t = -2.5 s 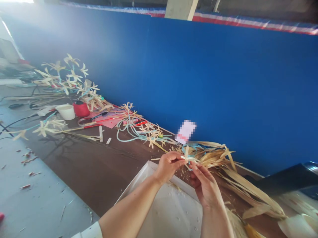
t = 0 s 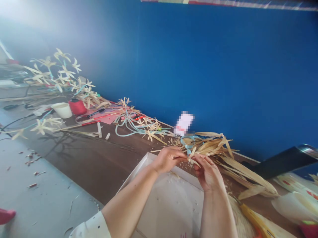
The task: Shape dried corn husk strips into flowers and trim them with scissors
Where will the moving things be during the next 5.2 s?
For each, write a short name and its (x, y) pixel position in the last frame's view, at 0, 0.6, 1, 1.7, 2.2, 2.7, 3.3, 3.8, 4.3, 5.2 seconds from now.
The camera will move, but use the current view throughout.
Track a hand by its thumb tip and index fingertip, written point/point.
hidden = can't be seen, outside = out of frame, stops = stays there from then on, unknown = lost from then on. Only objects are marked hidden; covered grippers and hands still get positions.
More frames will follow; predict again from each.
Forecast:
small corn husk flower on a thin stem: (191, 157) (190, 157) (189, 155) (189, 154) (188, 154) (188, 153) (186, 150) (185, 148) (187, 150) (187, 150)
left hand: (189, 159)/(190, 160) (188, 160)/(188, 159) (187, 159)/(188, 157) (188, 159)/(186, 156) (187, 158)/(186, 156) (187, 157)/(185, 156) (185, 153)/(184, 153) (184, 150)/(184, 151) (185, 152)/(187, 152) (186, 155)/(187, 152)
right hand: (196, 155)/(196, 155) (195, 155)/(194, 156) (194, 155)/(194, 156) (193, 156)/(193, 155) (192, 156)/(192, 155) (192, 154)/(191, 154) (192, 154)/(190, 152) (189, 156)/(190, 155) (188, 152)/(190, 154) (188, 152)/(192, 151)

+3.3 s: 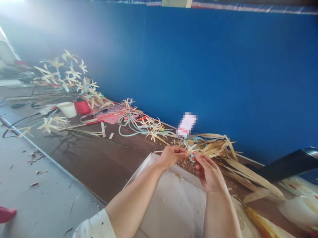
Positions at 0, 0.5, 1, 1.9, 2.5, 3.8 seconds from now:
right hand: (196, 155)/(195, 153) (194, 156)/(194, 156) (193, 153)/(195, 154) (193, 152)/(196, 152) (193, 152)/(196, 151) (201, 159)/(201, 160)

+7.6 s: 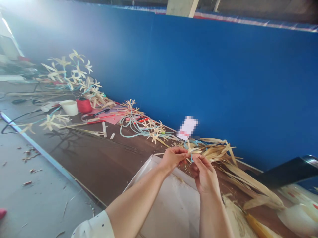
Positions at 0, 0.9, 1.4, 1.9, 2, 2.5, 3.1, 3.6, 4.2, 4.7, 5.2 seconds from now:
left hand: (192, 154)/(188, 153) (193, 156)/(191, 155) (192, 157)/(191, 156) (191, 158)/(192, 155) (192, 158)/(192, 155) (190, 155)/(189, 154) (192, 158)/(192, 155) (194, 156)/(190, 156) (190, 158)/(190, 159) (187, 159)/(188, 158) (193, 156)/(189, 155)

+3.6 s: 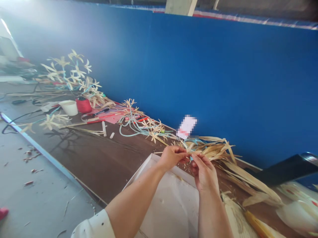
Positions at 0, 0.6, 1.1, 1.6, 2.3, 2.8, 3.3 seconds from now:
left hand: (192, 154)/(188, 154) (188, 156)/(188, 157) (186, 157)/(187, 156) (191, 154)/(187, 153) (193, 157)/(189, 156) stops

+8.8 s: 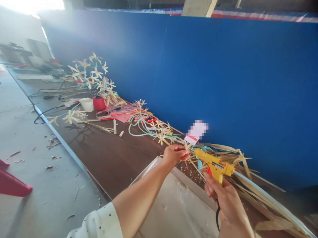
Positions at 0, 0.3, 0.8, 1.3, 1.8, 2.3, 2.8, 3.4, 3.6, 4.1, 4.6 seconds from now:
right hand: (206, 173)/(206, 177) (205, 173)/(210, 184) stops

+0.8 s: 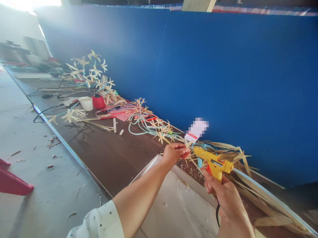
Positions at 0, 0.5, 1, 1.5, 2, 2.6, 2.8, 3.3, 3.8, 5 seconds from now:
yellow hot glue gun: (214, 163) (214, 163) (214, 162) (213, 163) (213, 162) (213, 162) (213, 162) (215, 163) (213, 163) (271, 188)
right hand: (204, 171)/(209, 181) (204, 170)/(209, 181) (204, 170)/(210, 182) (204, 170)/(210, 183) (204, 170)/(211, 184) (205, 170)/(210, 182) (205, 170)/(210, 182) (206, 170)/(212, 184) (204, 170)/(210, 183) (246, 186)/(251, 190)

